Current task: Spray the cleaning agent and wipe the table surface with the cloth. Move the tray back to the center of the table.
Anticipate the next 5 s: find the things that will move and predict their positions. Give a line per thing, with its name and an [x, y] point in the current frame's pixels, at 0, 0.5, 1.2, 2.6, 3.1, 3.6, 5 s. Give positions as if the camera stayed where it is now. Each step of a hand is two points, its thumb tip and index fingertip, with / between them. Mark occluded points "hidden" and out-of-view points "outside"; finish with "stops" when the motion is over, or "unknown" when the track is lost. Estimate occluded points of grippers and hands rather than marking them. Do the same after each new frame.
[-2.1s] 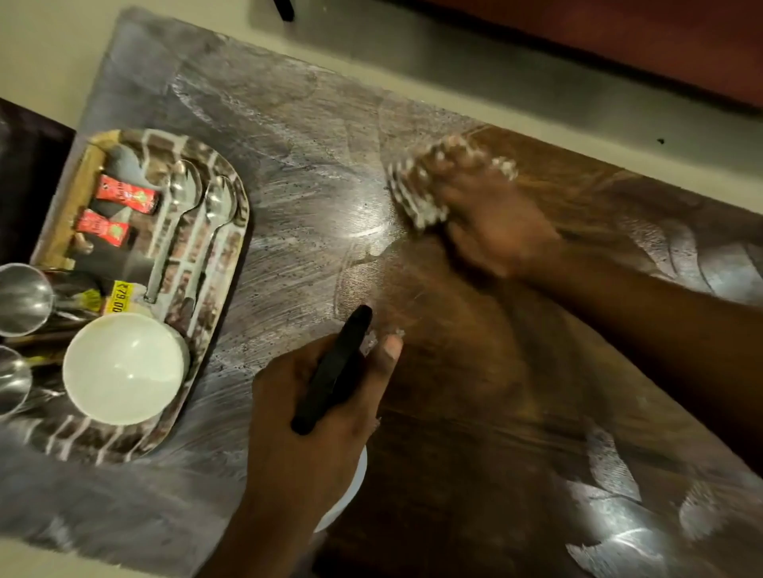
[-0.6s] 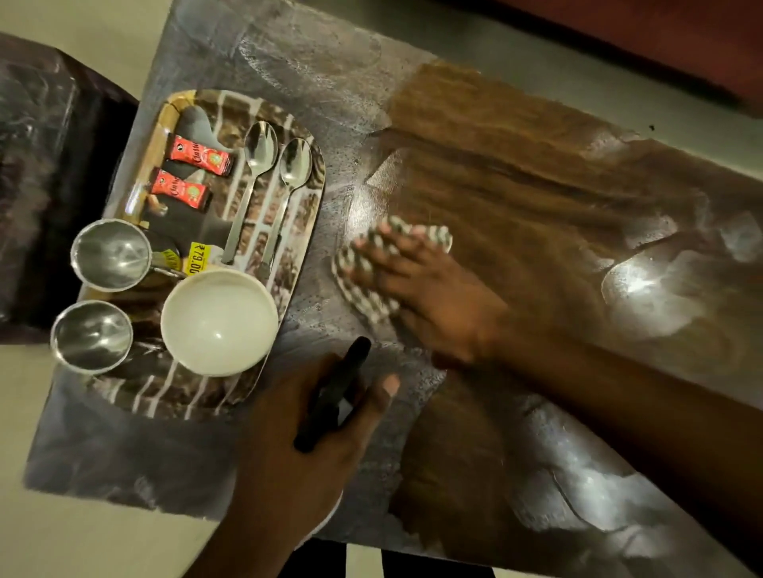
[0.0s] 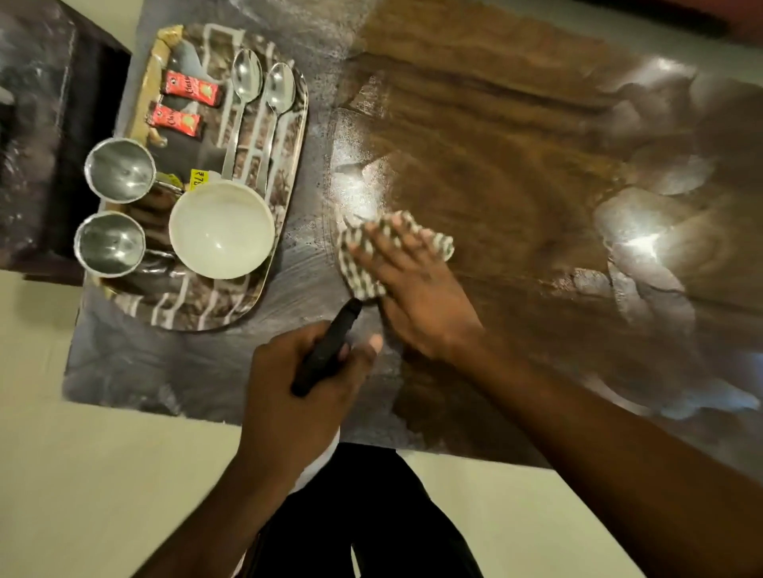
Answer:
green and white checkered cloth: [384, 250] [401, 282] [364, 395] [339, 292] [326, 391] [326, 372] [332, 389]
white spray bottle with black trigger: [322, 384] [314, 470] [296, 529] hidden hidden [93, 393] [107, 392]
patterned serving tray with cups and spoons: [203, 176] [203, 176] [203, 176] [203, 176] [203, 176] [203, 176] [229, 166]
left hand: [376, 336]/[334, 379] [374, 433]/[339, 482] [353, 509]/[324, 552] unknown
right hand: [384, 291]/[354, 241] [373, 338]/[370, 283] [344, 449]/[337, 394] [334, 348]/[303, 296] [317, 435]/[285, 390] [270, 428]/[276, 365] [297, 23]/[277, 23]

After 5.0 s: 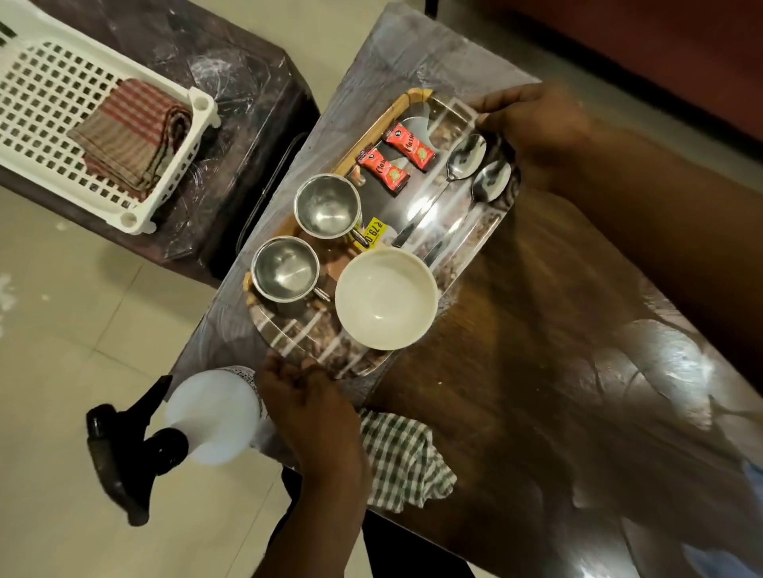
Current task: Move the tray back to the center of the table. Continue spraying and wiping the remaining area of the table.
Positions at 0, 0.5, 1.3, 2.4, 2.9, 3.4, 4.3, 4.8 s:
green and white checkered cloth: [403, 460] [403, 460] [403, 460] [403, 460] [403, 460] [403, 460] [403, 460] [375, 429]
patterned serving tray with cups and spoons: [381, 232] [586, 274] outside [657, 399] [644, 397] [685, 408] [699, 404] [699, 404]
left hand: [309, 370]/[285, 345] [290, 407]/[294, 299] outside [587, 379]/[624, 368] [581, 381]/[594, 360] [645, 387]/[654, 370] outside outside
right hand: [487, 131]/[468, 125] outside outside outside outside outside outside outside/[336, 529]

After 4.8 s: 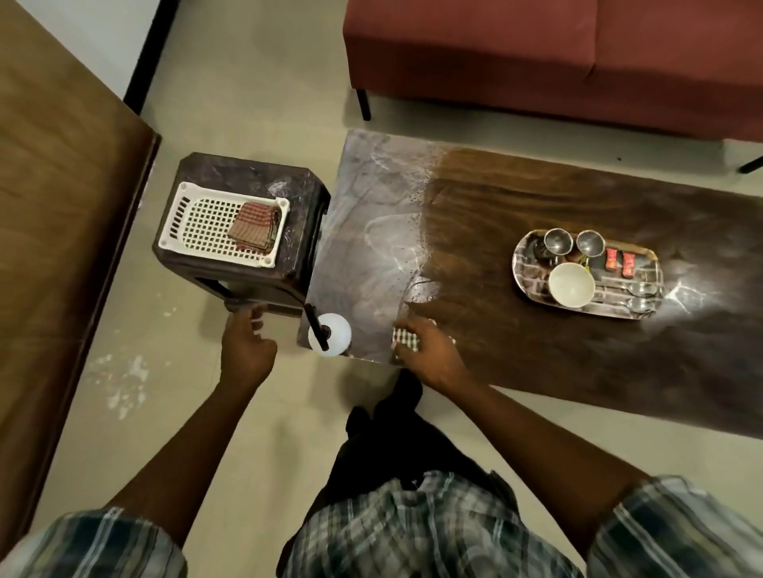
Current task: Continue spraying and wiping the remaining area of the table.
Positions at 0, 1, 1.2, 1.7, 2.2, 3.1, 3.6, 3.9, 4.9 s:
green and white checkered cloth: [409, 338] [427, 342] [470, 282] [466, 231] [416, 194] [382, 163] [351, 165] [369, 136] [455, 194]
white spray bottle with black trigger: [328, 334] [342, 296] [357, 270] [384, 246] [383, 233] [352, 241] [342, 243] [338, 245] [360, 284]
left hand: [262, 353]/[263, 315] [361, 243]/[360, 254] [382, 221]/[374, 232] [412, 189]/[403, 205] [408, 174]/[402, 189] [365, 179]/[356, 201] [353, 183]/[342, 202] [349, 185]/[341, 203] [384, 234]/[374, 250]
right hand: [398, 348]/[398, 327] [421, 315]/[411, 302] [453, 264]/[457, 244] [449, 220]/[454, 201] [414, 189]/[407, 171] [370, 172]/[366, 153] [346, 164]/[340, 146] [353, 146]/[351, 127] [421, 202]/[427, 183]

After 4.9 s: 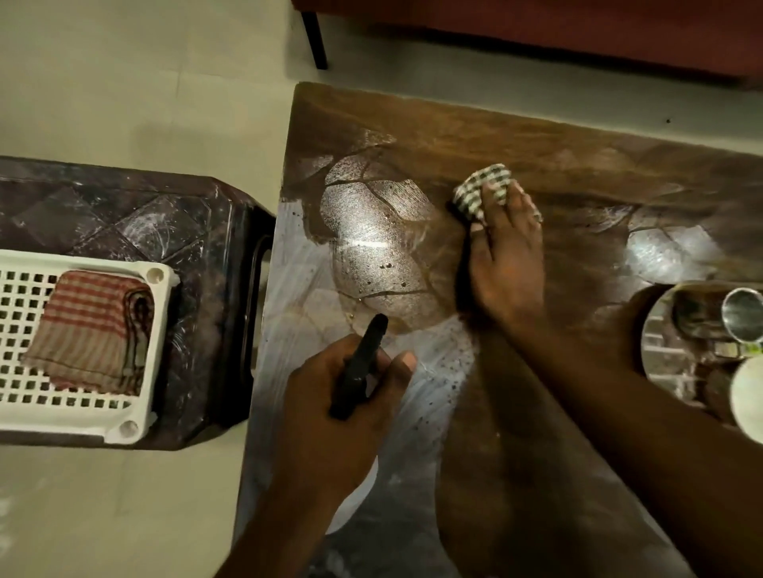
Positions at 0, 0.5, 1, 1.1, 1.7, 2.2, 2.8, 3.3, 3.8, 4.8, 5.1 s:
green and white checkered cloth: [489, 194] [460, 241] [335, 289] [346, 198] [290, 182] [312, 346] [429, 414] [442, 559] [351, 568] [363, 334] [244, 542]
white spray bottle with black trigger: [354, 423] [336, 481] [287, 528] [277, 536] [242, 535] [244, 562] outside outside outside outside outside
left hand: [415, 358]/[390, 387] [395, 403]/[371, 432] [340, 443]/[325, 474] [330, 448]/[316, 471] [291, 443]/[284, 465] [307, 478]/[295, 502] outside outside outside outside outside
right hand: [464, 238]/[469, 194] [463, 275]/[455, 229] [359, 296]/[327, 258] [346, 232]/[333, 183] [297, 214]/[277, 167] [352, 350]/[313, 322] [459, 441]/[434, 397] outside/[431, 556] outside/[354, 562] [339, 379]/[339, 325] outside/[241, 562]

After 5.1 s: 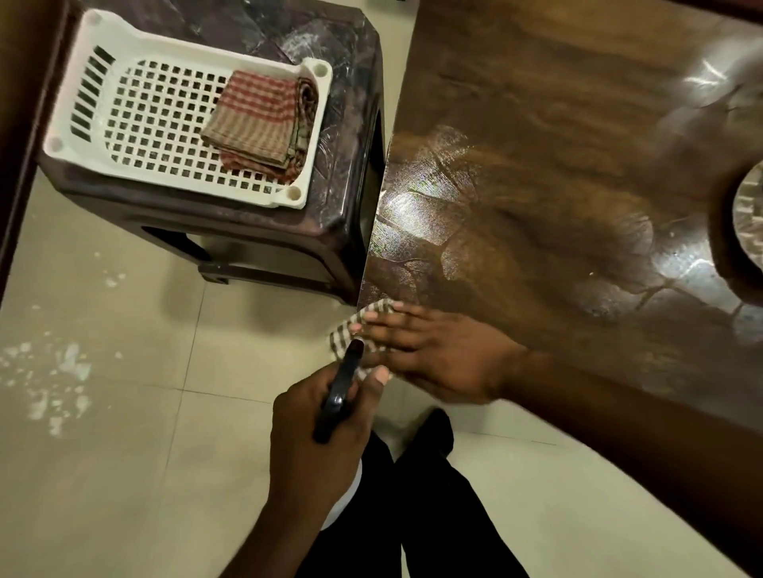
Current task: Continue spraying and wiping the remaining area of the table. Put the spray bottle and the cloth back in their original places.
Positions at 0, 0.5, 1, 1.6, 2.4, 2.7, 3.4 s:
green and white checkered cloth: [364, 331] [389, 290] [543, 430] hidden outside [102, 68] [227, 87]
white spray bottle with black trigger: [336, 434] [345, 426] [358, 521] hidden hidden outside [30, 9]
left hand: [385, 367]/[362, 414] [369, 354]/[372, 379] [372, 398]/[351, 363] unknown
right hand: [396, 369]/[360, 347] [394, 334]/[385, 287] [560, 422]/[526, 397] unknown

